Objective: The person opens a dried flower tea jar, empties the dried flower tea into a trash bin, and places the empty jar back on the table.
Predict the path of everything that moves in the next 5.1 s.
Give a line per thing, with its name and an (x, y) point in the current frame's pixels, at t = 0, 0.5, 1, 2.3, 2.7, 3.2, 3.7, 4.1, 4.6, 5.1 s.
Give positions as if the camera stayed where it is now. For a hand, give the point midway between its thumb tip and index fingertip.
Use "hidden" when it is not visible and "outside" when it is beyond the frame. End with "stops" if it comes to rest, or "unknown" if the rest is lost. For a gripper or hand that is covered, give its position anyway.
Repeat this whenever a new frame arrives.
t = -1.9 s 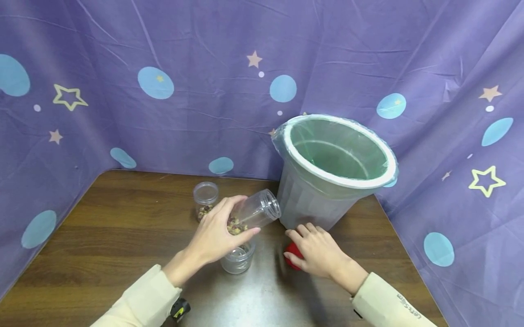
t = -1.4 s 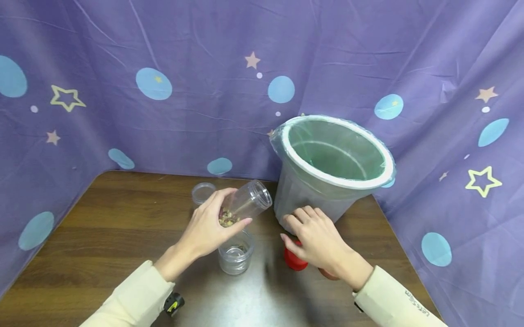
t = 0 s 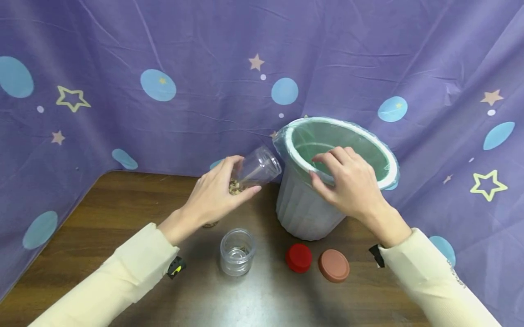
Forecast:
clear open flower tea jar: (255, 171) (261, 161) (268, 156) (280, 146) (283, 145) (283, 143) (289, 140) (292, 139) (298, 136) (298, 136)
left hand: (245, 173) (251, 164) (258, 160) (272, 150) (275, 148) (266, 146) (271, 139) (276, 136) (281, 132) (279, 133)
right hand: (309, 166) (334, 151) (356, 145) (381, 171) (385, 170) (385, 169) (383, 172) stops

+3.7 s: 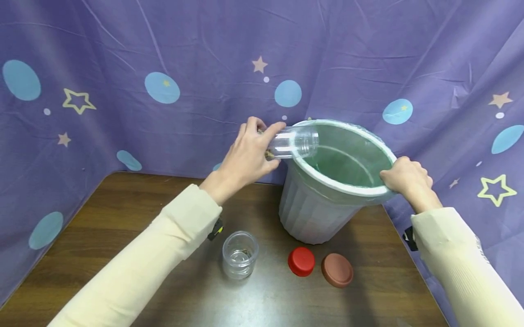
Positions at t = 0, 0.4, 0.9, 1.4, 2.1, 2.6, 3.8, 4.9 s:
clear open flower tea jar: (292, 143) (295, 142) (302, 139) (302, 139) (298, 140) (295, 135) (304, 138) (296, 137)
left hand: (275, 142) (279, 139) (284, 134) (282, 136) (276, 137) (274, 135) (280, 133) (279, 139)

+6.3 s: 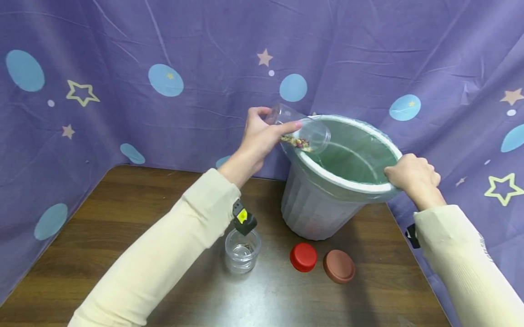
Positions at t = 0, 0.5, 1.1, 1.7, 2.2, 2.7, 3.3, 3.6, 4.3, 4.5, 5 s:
clear open flower tea jar: (300, 129) (304, 128) (305, 126) (309, 129) (313, 129) (308, 132) (301, 134) (295, 136) (290, 138) (285, 142) (280, 152)
left hand: (278, 115) (290, 110) (296, 108) (295, 111) (300, 115) (294, 117) (280, 124) (277, 132) (276, 142) (278, 143) (277, 146)

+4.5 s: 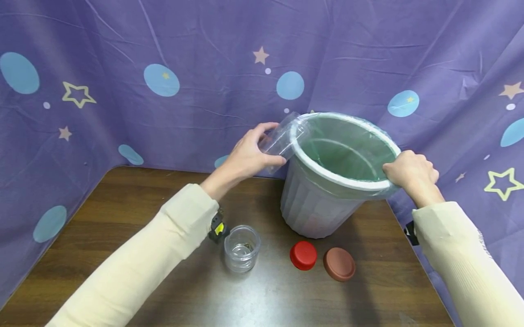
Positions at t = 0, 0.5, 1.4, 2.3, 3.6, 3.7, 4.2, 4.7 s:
clear open flower tea jar: (282, 141) (278, 151) (257, 156) (255, 175) (257, 199) (257, 199) (253, 200) (252, 203)
left hand: (275, 141) (274, 145) (253, 150) (249, 168) (252, 195) (252, 196) (247, 197) (246, 201)

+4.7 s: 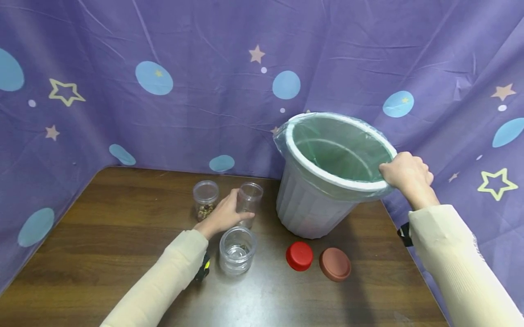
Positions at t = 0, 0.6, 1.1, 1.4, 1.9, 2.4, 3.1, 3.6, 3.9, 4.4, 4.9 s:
left hand: (242, 202) (240, 204) (239, 205) (239, 205) (236, 206) (233, 206) (235, 201) (236, 195) (238, 193) (238, 189) (237, 183)
right hand: (386, 170) (386, 170) (386, 171) (387, 170) (386, 171) (385, 170) (385, 170) (386, 158) (390, 153) (398, 157) (408, 157)

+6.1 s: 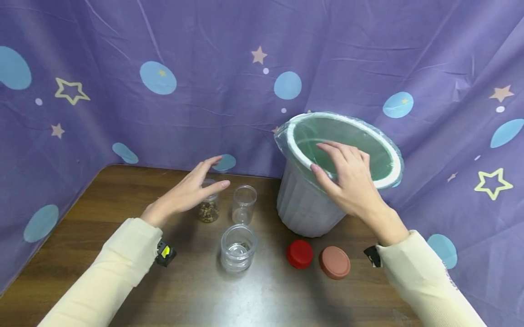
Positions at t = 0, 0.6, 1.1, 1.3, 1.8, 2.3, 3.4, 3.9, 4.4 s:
clear tea jar with transparent lid: (208, 203) (208, 203) (208, 203) (208, 203) (208, 203) (209, 203) (211, 195) (219, 187) (232, 186)
left hand: (218, 169) (211, 169) (203, 177) (201, 182) (201, 188) (201, 191) (205, 195) (213, 189) (226, 189)
right hand: (310, 157) (267, 168) (246, 187) (246, 193) (251, 193) (254, 194) (244, 204) (239, 195) (242, 189)

